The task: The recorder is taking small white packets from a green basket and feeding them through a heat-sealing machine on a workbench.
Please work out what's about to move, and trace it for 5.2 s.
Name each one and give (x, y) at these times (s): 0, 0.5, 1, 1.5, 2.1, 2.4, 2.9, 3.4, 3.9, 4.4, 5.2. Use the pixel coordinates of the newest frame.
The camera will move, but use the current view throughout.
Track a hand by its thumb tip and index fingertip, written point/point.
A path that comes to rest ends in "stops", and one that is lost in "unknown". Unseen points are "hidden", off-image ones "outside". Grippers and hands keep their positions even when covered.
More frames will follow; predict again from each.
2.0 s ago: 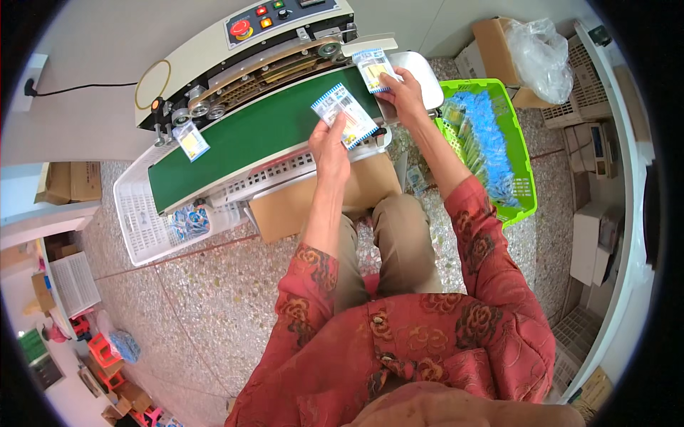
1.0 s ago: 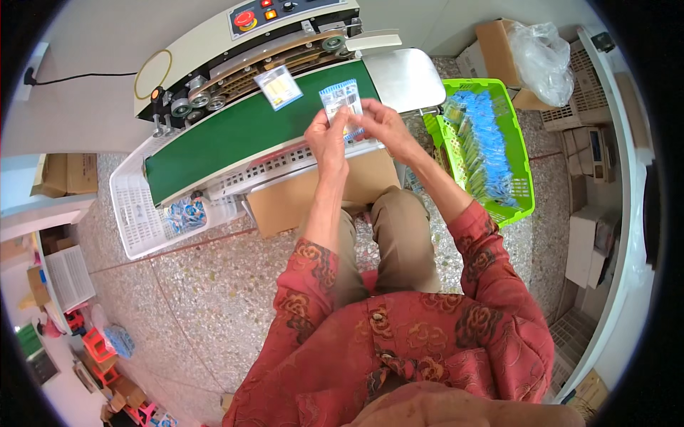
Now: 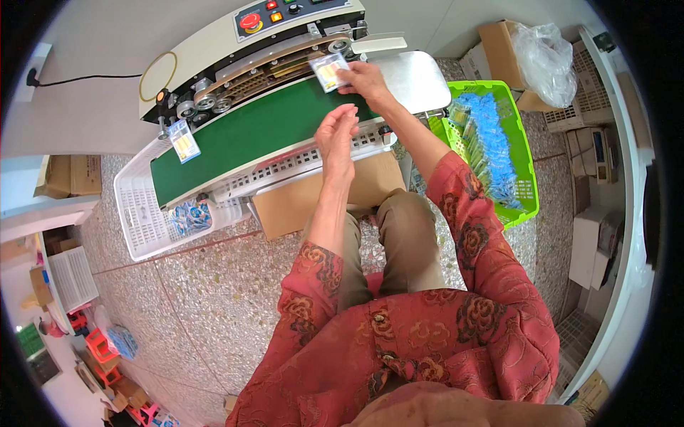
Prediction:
small white packet with blue edges: (330, 72) (376, 116) (376, 116) (376, 116) hidden hidden hidden hidden hidden hidden hidden
bunch of white packets with blue edges: hidden hidden hidden hidden (488, 194) (486, 188) (463, 236) (400, 234) (378, 221) (374, 187) (386, 127)
left hand: (353, 112)/(353, 107) (341, 112)/(340, 106) (349, 115)/(348, 112) (345, 117)/(346, 111) (352, 115)/(353, 111) (404, 144)/(402, 132) (456, 253)/(455, 224) (406, 253)/(404, 223) (391, 241)/(384, 214) (380, 213)/(371, 184) (393, 144)/(385, 123)
right hand: (340, 71)/(339, 74) (444, 146)/(442, 137) (497, 201)/(498, 186) (492, 200)/(489, 192) (489, 198)/(486, 194) (494, 191)/(492, 176) (470, 241)/(460, 205) (442, 217)/(435, 200) (436, 204)/(429, 197) (421, 198)/(416, 177) (405, 94)/(401, 88)

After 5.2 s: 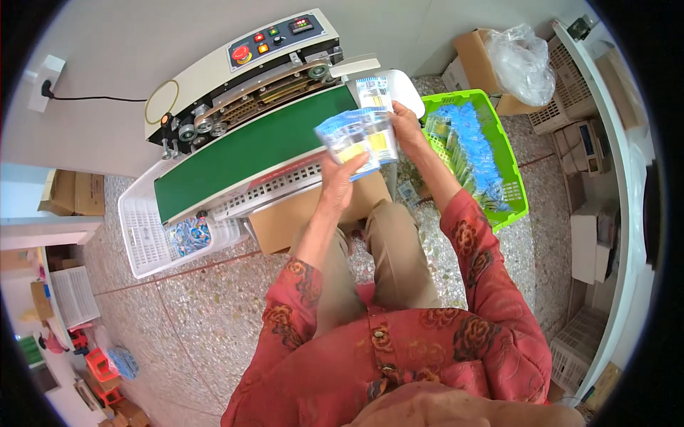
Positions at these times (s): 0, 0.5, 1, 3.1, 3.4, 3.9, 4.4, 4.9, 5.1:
bunch of white packets with blue edges: (356, 141) (363, 127) (337, 112) (327, 118) (321, 118) (309, 121) (307, 119) (312, 119) (323, 115)
small white packet with blue edges: (373, 94) (343, 83) (310, 92) hidden hidden hidden hidden hidden hidden
small white packet with blue edges: hidden hidden hidden (350, 100) (346, 96) (354, 91) (334, 87) (277, 108) (277, 108)
left hand: (363, 155)/(356, 137) (374, 143)/(368, 124) (348, 128)/(337, 113) (347, 124)/(335, 112) (340, 123)/(330, 113) (329, 122)/(317, 115) (326, 121)/(314, 113) (331, 122)/(320, 114) (343, 122)/(332, 112)
right hand: (376, 110)/(372, 105) (347, 89)/(344, 90) (343, 94)/(333, 95) (360, 86)/(358, 86) (354, 107)/(348, 101) (358, 96)/(356, 94) (336, 89)/(336, 90) (330, 91)/(330, 87) (336, 103)/(336, 99)

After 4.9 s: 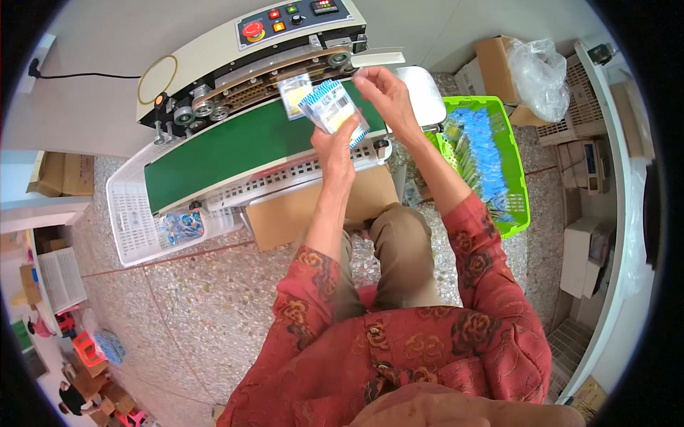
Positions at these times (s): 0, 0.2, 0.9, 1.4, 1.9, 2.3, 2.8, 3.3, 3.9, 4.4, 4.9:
bunch of white packets with blue edges: (333, 111) (346, 109) (327, 109) (325, 113) (325, 113) (326, 112) (340, 110) (331, 108) (325, 113) (337, 109) (348, 106)
small white packet with blue edges: hidden hidden (370, 116) (375, 78) (370, 77) (349, 77) (288, 100) (288, 100) (288, 100) (288, 100) hidden
small white packet with blue edges: hidden hidden hidden hidden hidden hidden hidden (371, 107) (364, 74) (305, 91) (305, 91)
left hand: (355, 118)/(342, 106) (368, 120)/(355, 107) (352, 118)/(338, 109) (344, 117)/(331, 108) (345, 116)/(333, 109) (346, 116)/(333, 108) (359, 118)/(347, 107) (358, 116)/(348, 106) (344, 114)/(336, 109) (345, 112)/(345, 105) (364, 114)/(363, 112)
right hand: (357, 83)/(356, 79) (363, 97)/(363, 93) (374, 113)/(367, 105) (368, 75)/(367, 73) (369, 80)/(367, 78) (347, 79)/(346, 78) (356, 95)/(357, 90) (378, 94)/(373, 92) (360, 75)/(360, 81) (352, 78)/(350, 79) (382, 88)/(383, 84)

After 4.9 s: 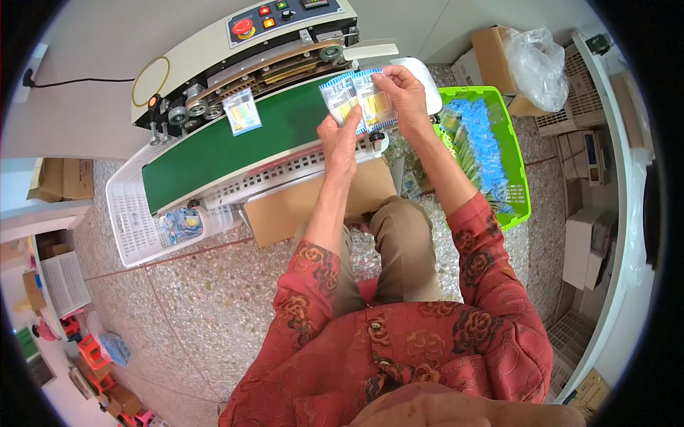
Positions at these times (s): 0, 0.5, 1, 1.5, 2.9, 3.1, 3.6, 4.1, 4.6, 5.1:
small white packet with blue edges: (374, 99) (370, 105) (367, 71) (335, 67) (175, 150) (175, 150) (175, 150) hidden hidden hidden
small white packet with blue edges: hidden hidden hidden hidden (369, 65) (356, 64) (321, 75) stops
left hand: (357, 107)/(356, 104) (346, 106)/(344, 102) (340, 106)/(338, 103) (334, 100)/(342, 102) (363, 108)/(364, 103) (361, 105)/(362, 100) (356, 103)/(356, 99) (212, 224)/(210, 220) (212, 186)/(207, 174) (204, 196)/(193, 191)
right hand: (375, 79)/(376, 75) (370, 113)/(363, 103) (367, 73)/(363, 76) (346, 74)/(346, 73) (377, 72)/(377, 73) (364, 72)/(365, 74) (351, 70)/(351, 68) (406, 116)/(405, 113) (473, 149)/(472, 147) (484, 174)/(483, 172)

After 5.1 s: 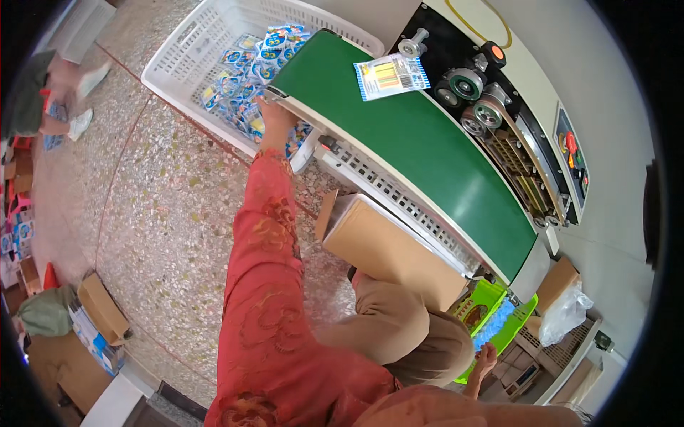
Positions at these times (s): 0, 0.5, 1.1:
left hand: (293, 111)/(289, 94) (298, 152)/(293, 132) (431, 334)/(442, 320)
right hand: (484, 345)/(484, 343) (473, 337)/(473, 335) (452, 350)/(448, 350)

